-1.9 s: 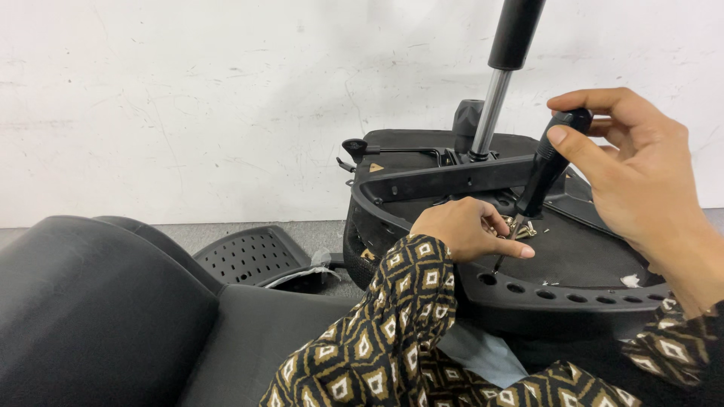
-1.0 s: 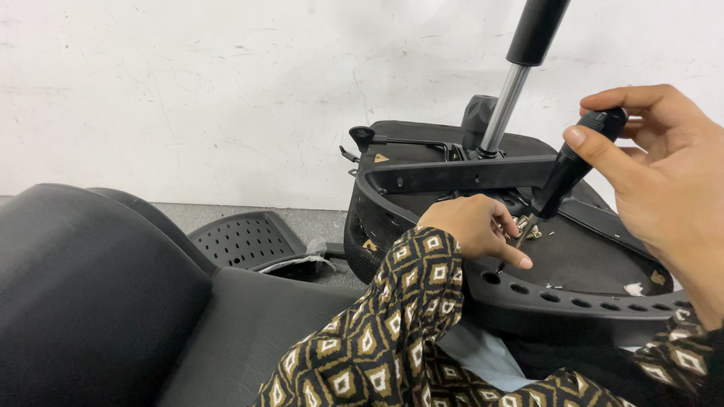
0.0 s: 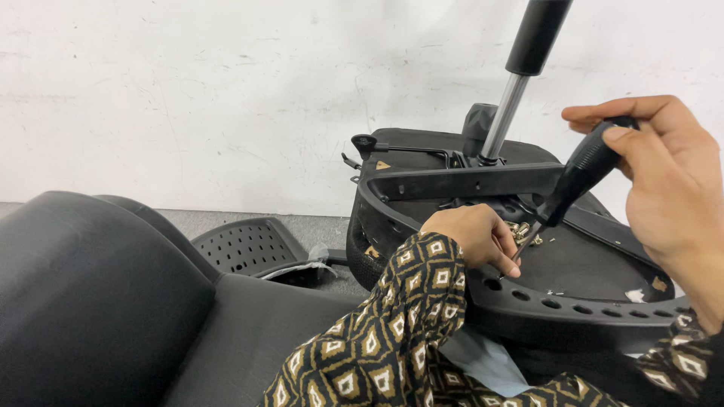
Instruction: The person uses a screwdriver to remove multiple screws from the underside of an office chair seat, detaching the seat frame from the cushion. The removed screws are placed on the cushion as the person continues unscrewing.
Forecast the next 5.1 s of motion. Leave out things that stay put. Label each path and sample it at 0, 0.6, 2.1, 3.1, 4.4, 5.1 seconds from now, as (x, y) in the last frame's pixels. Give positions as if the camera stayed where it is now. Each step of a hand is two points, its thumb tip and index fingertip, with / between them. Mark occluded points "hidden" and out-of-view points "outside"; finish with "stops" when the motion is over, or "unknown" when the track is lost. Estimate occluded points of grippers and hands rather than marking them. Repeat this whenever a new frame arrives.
left hand: (514, 281)/(508, 267) (522, 278)/(508, 258) (499, 287)/(510, 277) (515, 285)/(508, 272) (532, 263)/(513, 254) (534, 259)/(521, 250)
right hand: (615, 123)/(601, 108) (598, 131)/(588, 110) (611, 132)/(600, 103) (604, 134)/(598, 104) (604, 130)/(589, 109) (580, 146)/(586, 117)

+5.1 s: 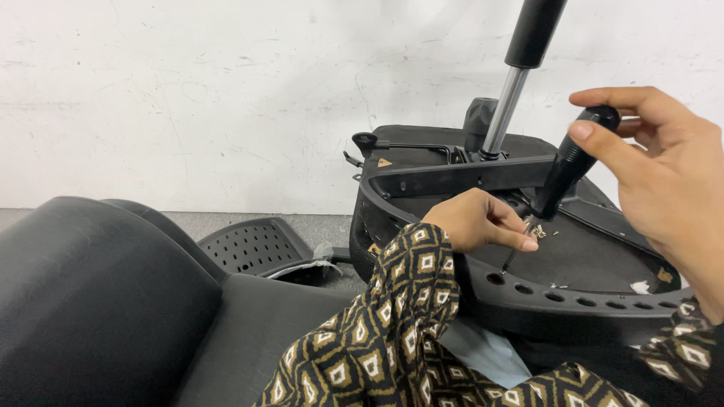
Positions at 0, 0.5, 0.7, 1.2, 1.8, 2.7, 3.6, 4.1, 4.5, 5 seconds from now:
black-handled screwdriver: (562, 179) (559, 177) (559, 176) (561, 181) (565, 184) (561, 178) (564, 180) (557, 181) (617, 164) (618, 188)
left hand: (534, 251)/(521, 242) (524, 262)/(517, 247) (525, 261)/(517, 247) (530, 259)/(517, 245) (531, 259)/(520, 247) (528, 260)/(524, 248) (529, 259)/(526, 249) (504, 278)/(510, 268) (500, 286)/(504, 269) (504, 266)/(500, 240)
right hand: (577, 135)/(583, 106) (598, 124)/(584, 96) (597, 123)/(586, 95) (609, 118)/(587, 102) (586, 127)/(603, 108) (610, 123)/(588, 98) (609, 114)/(588, 100) (577, 136)/(580, 98) (630, 119)/(672, 101) (650, 151)/(669, 149)

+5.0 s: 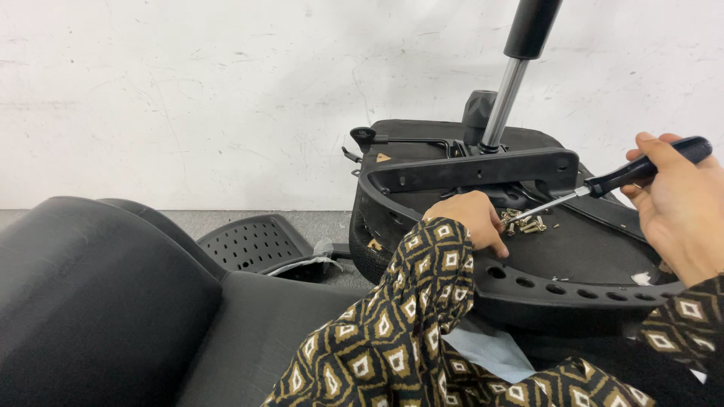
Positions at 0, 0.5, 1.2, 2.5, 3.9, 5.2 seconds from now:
black-handled screwdriver: (617, 180) (617, 182) (608, 178) (489, 155) (464, 142) (446, 138)
left hand: (503, 260)/(498, 234) (505, 225)/(497, 230) (497, 235)/(497, 230) (411, 193)/(438, 196) (407, 192)/(434, 209) (409, 194)/(427, 215)
right hand: (648, 142)/(668, 139) (649, 145)/(660, 146) (650, 154)/(651, 160) (508, 114)/(517, 105) (461, 98)/(473, 91) (446, 99)/(464, 59)

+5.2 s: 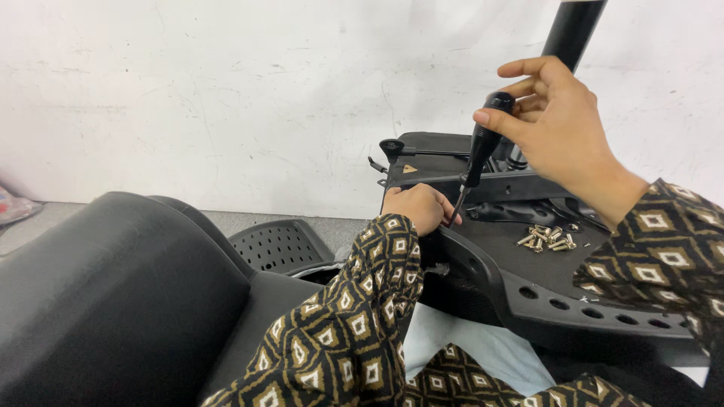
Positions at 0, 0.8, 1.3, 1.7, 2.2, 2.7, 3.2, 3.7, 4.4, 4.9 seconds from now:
black-handled screwdriver: (480, 154) (474, 155) (490, 162) (485, 161) (479, 163) (478, 168) (477, 166) (476, 162) (480, 169) (476, 163)
right hand: (483, 116)/(502, 78) (501, 111)/(489, 93) (505, 115)/(507, 90) (494, 119)/(491, 95) (486, 124)/(493, 105) (476, 122)/(493, 110) (476, 126)/(481, 107) (477, 129)/(488, 104) (478, 123)/(497, 107) (478, 127)/(491, 107)

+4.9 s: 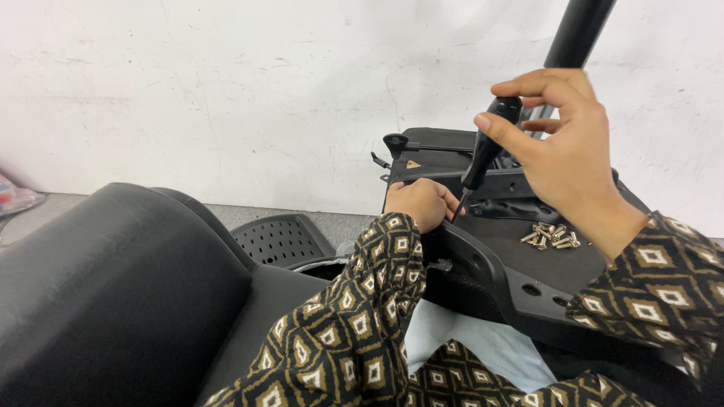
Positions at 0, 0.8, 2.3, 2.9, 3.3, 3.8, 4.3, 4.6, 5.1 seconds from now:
right hand: (485, 120)/(498, 100) (493, 106)/(501, 98) (493, 113)/(501, 94) (503, 107)/(505, 92) (497, 116)/(506, 99) (492, 116)/(495, 103) (496, 120)/(496, 101) (506, 116)/(498, 88) (522, 110)/(497, 99)

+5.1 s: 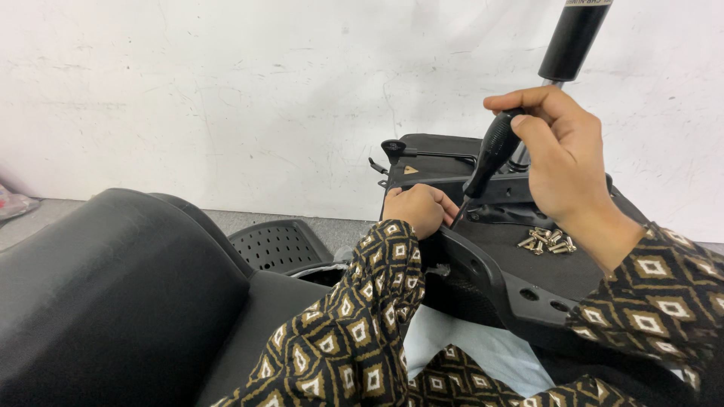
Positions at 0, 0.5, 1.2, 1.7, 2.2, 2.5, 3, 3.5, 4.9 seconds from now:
right hand: (517, 116)/(492, 105) (510, 115)/(495, 100) (484, 133)/(486, 110) (492, 122)/(493, 99) (507, 119)/(493, 101) (492, 123)/(487, 98) (495, 119)/(489, 101) (492, 124)/(483, 106) (514, 122)/(503, 99)

